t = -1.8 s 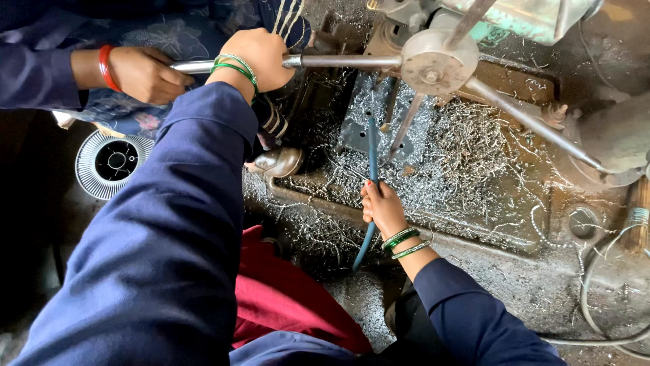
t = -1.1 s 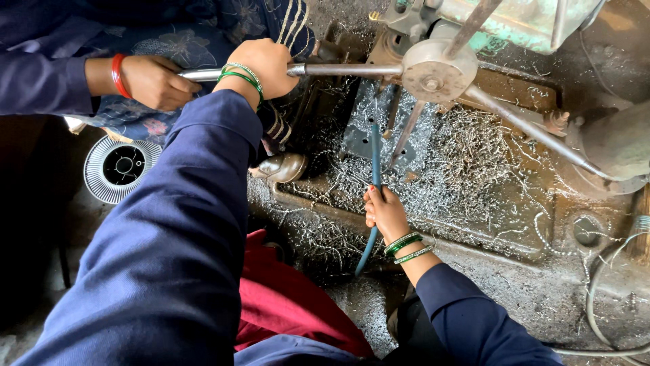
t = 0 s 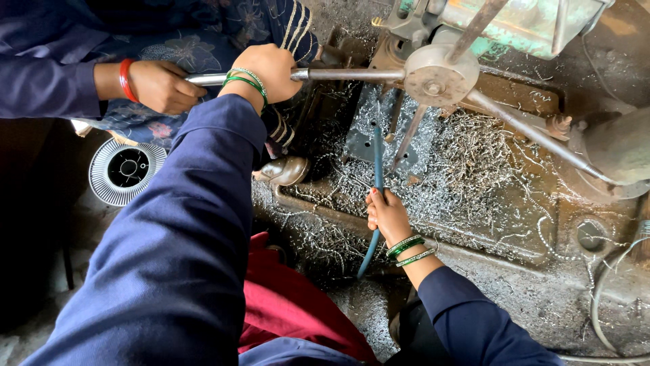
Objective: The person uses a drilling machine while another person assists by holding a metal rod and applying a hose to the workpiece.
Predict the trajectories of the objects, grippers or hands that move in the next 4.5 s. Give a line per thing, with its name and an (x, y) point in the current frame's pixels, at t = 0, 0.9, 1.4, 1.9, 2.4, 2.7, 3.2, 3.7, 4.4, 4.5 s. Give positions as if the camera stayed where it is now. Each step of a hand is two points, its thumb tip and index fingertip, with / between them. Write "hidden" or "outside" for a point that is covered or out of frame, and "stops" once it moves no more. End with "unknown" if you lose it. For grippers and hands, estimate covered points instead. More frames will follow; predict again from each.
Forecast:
metal spoked drill feed handle: (439, 76) (432, 79) (453, 84) (447, 88) (443, 78) (446, 81) (449, 84) stops
blue hose: (379, 199) (382, 206) (392, 200) (386, 200) stops
left hand: (297, 81)/(289, 77) (296, 90)/(285, 85) (314, 92)/(305, 93) (306, 97)/(299, 101) stops
right hand: (372, 190)/(369, 205) (374, 194)/(371, 208) (385, 194)/(380, 207) (381, 188)/(374, 194) stops

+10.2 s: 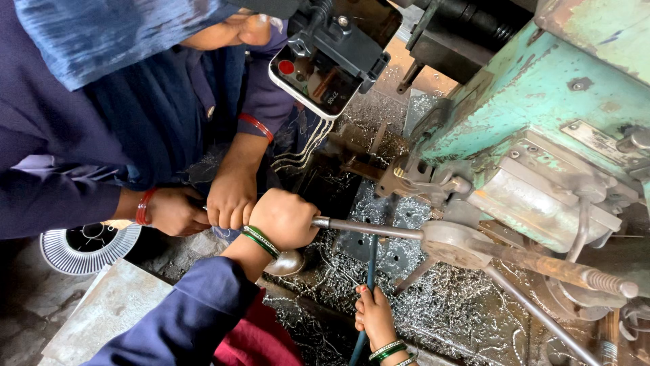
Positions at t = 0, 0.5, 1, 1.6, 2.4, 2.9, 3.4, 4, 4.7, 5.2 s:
metal spoked drill feed handle: (455, 245) (455, 244) (454, 243) (454, 243) (449, 242) (450, 245) (452, 252) (444, 239) (424, 213) (416, 210)
blue hose: (369, 297) (369, 297) (368, 296) (366, 295) (361, 293) (362, 295) (365, 302) (366, 317) (358, 320) (360, 317)
left hand: (313, 223)/(308, 223) (314, 223)/(307, 222) (312, 221)/(306, 222) (311, 224)/(305, 222) (312, 219)/(303, 220) (309, 222)/(302, 221) (310, 230)/(302, 228) (309, 225)/(299, 222) (310, 214)/(294, 205) (299, 206)/(282, 199)
right hand: (362, 288)/(355, 294) (363, 287)/(356, 292) (361, 287)/(355, 291) (360, 285)/(353, 289) (356, 285)/(350, 290) (357, 287)/(351, 291) (359, 292)/(354, 297) (361, 303)/(355, 309) (351, 305)/(348, 311) (358, 300)/(352, 307)

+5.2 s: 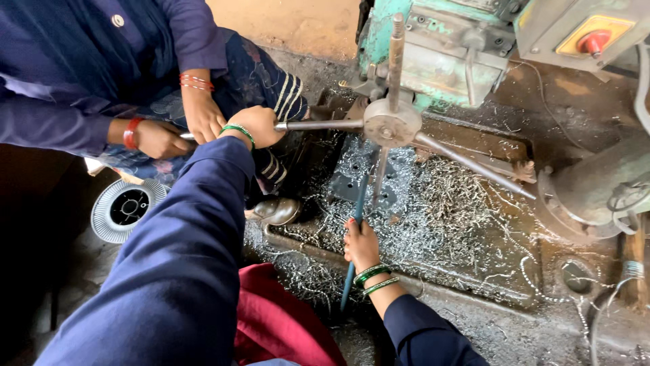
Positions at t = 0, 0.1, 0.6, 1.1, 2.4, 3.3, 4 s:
metal spoked drill feed handle: (391, 124) (391, 124) (397, 116) (395, 117) (394, 113) (399, 112) (399, 112)
blue hose: (355, 236) (358, 237) (361, 229) (357, 233) (346, 221) stops
right hand: (351, 220)/(347, 228) (350, 223)/(346, 231) (357, 211)/(352, 222) (353, 216)/(348, 226) (342, 208)/(337, 221) (347, 203)/(340, 219) (348, 203)/(341, 219)

